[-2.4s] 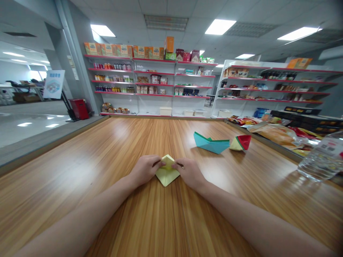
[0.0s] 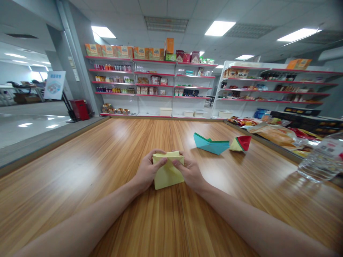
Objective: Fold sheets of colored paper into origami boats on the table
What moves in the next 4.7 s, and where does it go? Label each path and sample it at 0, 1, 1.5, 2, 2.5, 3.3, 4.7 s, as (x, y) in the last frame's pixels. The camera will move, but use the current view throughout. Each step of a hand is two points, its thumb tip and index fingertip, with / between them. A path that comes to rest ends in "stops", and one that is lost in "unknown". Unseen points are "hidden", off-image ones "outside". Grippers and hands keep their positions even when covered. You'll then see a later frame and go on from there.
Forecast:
yellow origami paper: (168, 171) (164, 169) (163, 165) (164, 157) (155, 158) (156, 173) (166, 164)
left hand: (168, 159)/(165, 156) (162, 152)/(162, 157) (160, 151)/(161, 154) (177, 168)/(175, 161) (154, 150)/(157, 151) (164, 164)/(166, 166) (162, 161)/(159, 166)
right hand: (174, 161)/(170, 163) (169, 163)/(168, 170) (170, 164)/(172, 169) (175, 170)/(168, 154) (163, 185)/(160, 157) (166, 181)/(156, 177) (173, 163)/(174, 167)

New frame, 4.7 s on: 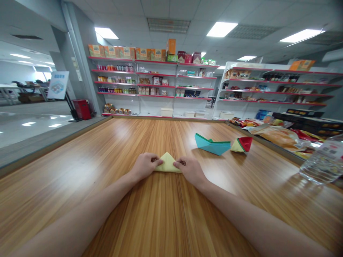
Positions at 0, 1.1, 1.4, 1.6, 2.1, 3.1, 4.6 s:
yellow origami paper: (168, 163) (167, 154) (167, 154) (168, 155) (166, 163) (166, 169) (169, 165)
left hand: (163, 160)/(161, 165) (166, 160)/(166, 161) (166, 159)/(162, 165) (166, 157)/(163, 166) (167, 160)/(165, 148) (168, 153)/(162, 166) (172, 169)/(177, 154)
right hand: (175, 162)/(175, 167) (175, 162)/(178, 167) (176, 159)/(176, 163) (177, 158)/(177, 165) (174, 163)/(177, 166) (171, 167)/(173, 177) (173, 163)/(172, 155)

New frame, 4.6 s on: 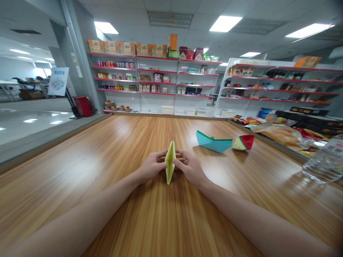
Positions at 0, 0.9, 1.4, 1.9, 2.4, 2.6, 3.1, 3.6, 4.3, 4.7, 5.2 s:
yellow origami paper: (170, 162) (172, 157) (174, 156) (173, 161) (171, 171) (170, 171) (171, 160) (173, 160) (173, 166) (172, 168) (170, 169)
left hand: (173, 166)/(179, 151) (167, 156)/(173, 149) (169, 162)/(176, 162) (173, 157)/(173, 158) (170, 150)/(160, 164) (169, 149)/(159, 163) (169, 150)/(166, 158) (172, 155)/(170, 157) (174, 160)/(174, 164) (174, 156)/(178, 157) (171, 155)/(175, 153)
right hand: (174, 160)/(173, 152) (177, 156)/(172, 161) (172, 162)/(170, 155) (170, 169)/(169, 164) (167, 178)/(170, 181) (166, 178)/(168, 182) (168, 165)/(172, 178) (170, 165)/(169, 172) (178, 159)/(173, 154) (178, 158)/(174, 154) (179, 159)/(177, 158)

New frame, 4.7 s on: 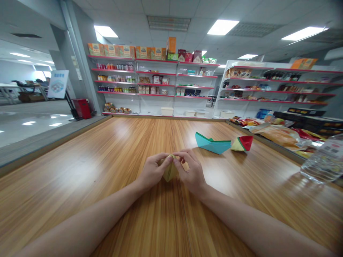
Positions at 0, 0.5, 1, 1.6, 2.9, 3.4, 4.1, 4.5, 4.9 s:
yellow origami paper: (170, 170) (169, 171) (161, 168) (160, 167) (165, 174) (167, 170) (166, 167) (161, 161) (161, 157)
left hand: (172, 158)/(177, 159) (170, 157)/(174, 155) (157, 146)/(161, 150) (152, 147)/(157, 154) (165, 152)/(165, 162) (171, 165)/(171, 165) (169, 161)/(170, 166) (155, 145)/(159, 150) (153, 142)/(160, 145)
right hand: (177, 160)/(173, 155) (177, 161)/(176, 159) (171, 167)/(174, 169) (169, 172)/(174, 176) (171, 172)/(175, 173) (172, 167)/(175, 169) (171, 167)/(172, 168) (172, 164)/(176, 167) (171, 164)/(178, 169)

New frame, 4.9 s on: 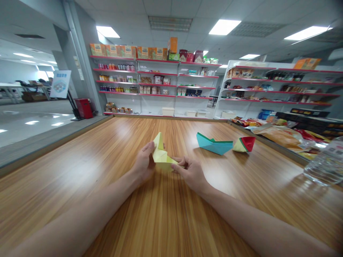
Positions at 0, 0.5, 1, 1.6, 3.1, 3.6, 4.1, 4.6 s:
yellow origami paper: (162, 157) (161, 153) (161, 161) (168, 179) (164, 165) (163, 167) (162, 164) (162, 165)
stack of blue and green paper boats: (214, 145) (214, 145) (214, 145) (214, 145) (209, 144) (179, 161) (178, 163) (178, 165)
left hand: (155, 142)/(162, 146) (163, 150)/(166, 149) (168, 150)/(164, 153) (171, 152)/(167, 168) (158, 148)/(171, 156) (161, 147)/(171, 154) (158, 143)/(169, 152) (158, 143)/(168, 153)
right hand: (173, 165)/(180, 169) (173, 164)/(181, 169) (167, 174)/(177, 176) (168, 171)/(174, 188) (212, 151)/(215, 148) (179, 154)/(184, 160) (180, 159)/(183, 163) (180, 160)/(183, 164)

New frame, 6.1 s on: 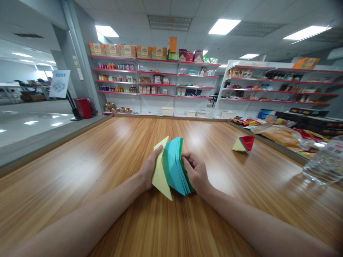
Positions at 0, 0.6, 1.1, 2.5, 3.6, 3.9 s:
yellow origami paper: (160, 171) (163, 177) (168, 179) (166, 173) (162, 171) (161, 173)
stack of blue and green paper boats: (176, 167) (179, 176) (180, 177) (172, 157) (168, 161) (167, 163)
left hand: (162, 147)/(173, 158) (172, 154)/(173, 164) (177, 158)/(178, 167) (173, 163)/(177, 152) (165, 136)/(163, 149) (164, 138)/(160, 150)
right hand: (182, 158)/(183, 163) (174, 169)/(173, 172) (170, 173)/(168, 172) (167, 195)/(168, 173) (170, 186)/(170, 160) (169, 188)/(169, 165)

